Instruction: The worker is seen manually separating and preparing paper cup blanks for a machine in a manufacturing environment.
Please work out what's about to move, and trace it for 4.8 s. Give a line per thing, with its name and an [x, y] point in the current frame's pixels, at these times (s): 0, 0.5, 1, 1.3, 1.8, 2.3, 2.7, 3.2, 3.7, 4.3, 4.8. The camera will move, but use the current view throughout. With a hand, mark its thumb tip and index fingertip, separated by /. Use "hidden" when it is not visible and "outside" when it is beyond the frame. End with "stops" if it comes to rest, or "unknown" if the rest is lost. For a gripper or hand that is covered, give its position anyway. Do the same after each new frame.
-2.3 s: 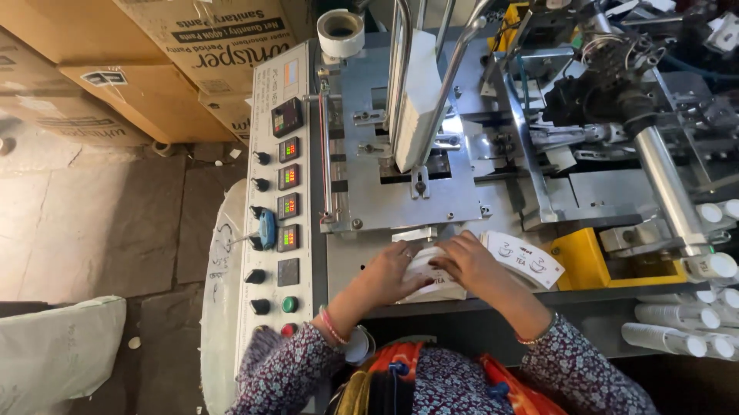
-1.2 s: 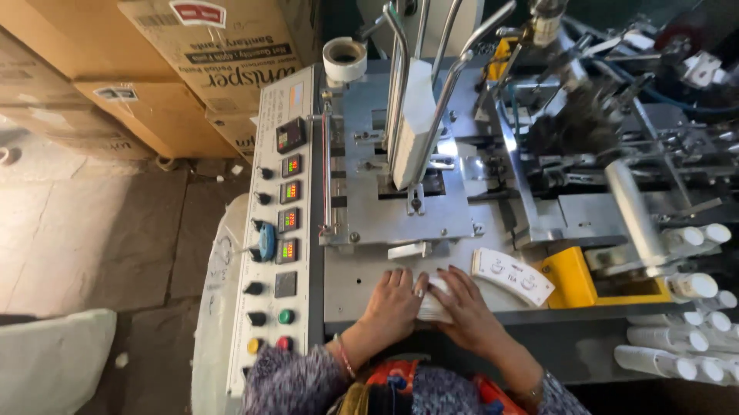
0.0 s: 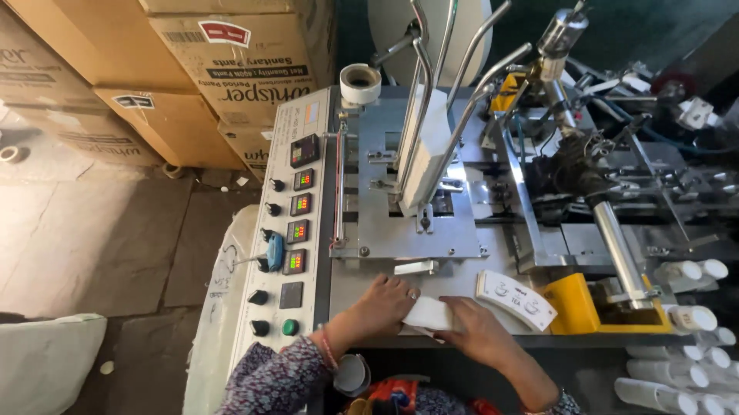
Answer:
thick stack of paper cup blanks: [428, 315] [401, 286] [412, 247] [506, 19] [453, 95] hidden hidden hidden hidden hidden hidden
small bundle of paper cup blanks: hidden hidden hidden hidden hidden hidden [484, 319] [452, 381] [443, 356] [452, 327] [416, 321]
left hand: [402, 307]/[412, 283] [431, 263]/[417, 212] [380, 231]/[370, 196] [382, 269]/[388, 263] [398, 287]/[390, 284] [433, 320]/[425, 318] [456, 334]/[459, 342] [449, 392]/[441, 385] [448, 374]/[441, 353] [442, 326]/[439, 326] [408, 311]/[375, 301]
right hand: [436, 337]/[442, 294] [410, 298]/[405, 289] [438, 273]/[433, 260] [522, 97]/[561, 57] [462, 192]/[472, 178] [508, 313]/[507, 294] [499, 340]/[501, 326] [469, 389]/[462, 376] [446, 352]/[462, 347] [466, 324]/[465, 307] [511, 315]/[518, 300]

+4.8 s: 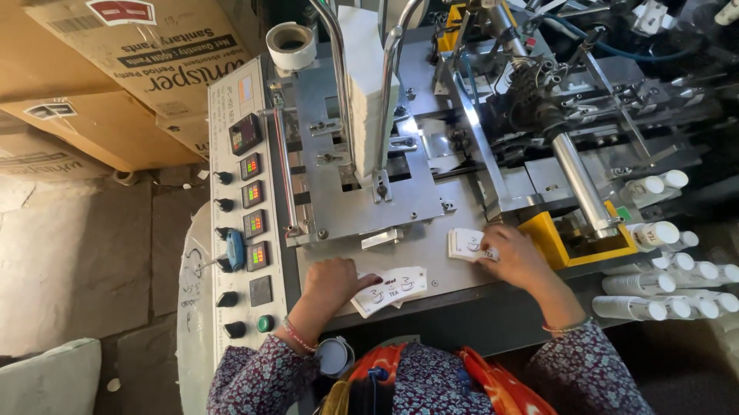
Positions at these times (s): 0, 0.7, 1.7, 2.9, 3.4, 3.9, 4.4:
small bundle of paper cup blanks: [390, 289] [372, 285] [372, 285] [372, 285] [372, 285] [372, 285] [387, 286]
small bundle of paper cup blanks: hidden [446, 297] [478, 348] [463, 391] [431, 364] [398, 302] [391, 284]
left hand: [380, 282]/[346, 279] [416, 300]/[419, 304] [436, 336]/[436, 339] [461, 402]/[462, 385] [426, 380]/[419, 350] [394, 319]/[397, 313] [388, 303]/[370, 279]
right hand: [483, 263]/[487, 247] [462, 320]/[467, 303] [497, 376]/[506, 354] [483, 393]/[471, 375] [455, 372]/[429, 348] [429, 304]/[406, 288] [444, 260]/[449, 253]

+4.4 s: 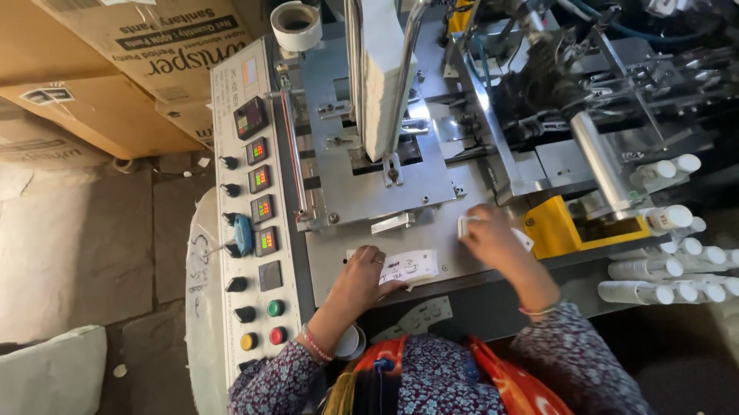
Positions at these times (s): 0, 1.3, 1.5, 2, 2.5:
small bundle of paper cup blanks: [402, 267] [395, 298] stops
stack of tea-printed cup blanks: [491, 232] [444, 342] [435, 334] [413, 268] [402, 266]
left hand: [402, 285]/[384, 260] [446, 355]/[438, 330] [438, 346]/[432, 326] [404, 280]/[404, 281] [404, 291]/[387, 258]
right hand: [457, 243]/[462, 236] [457, 356]/[443, 327] [433, 323]/[451, 315] [415, 282]/[416, 255] [411, 286]/[401, 248]

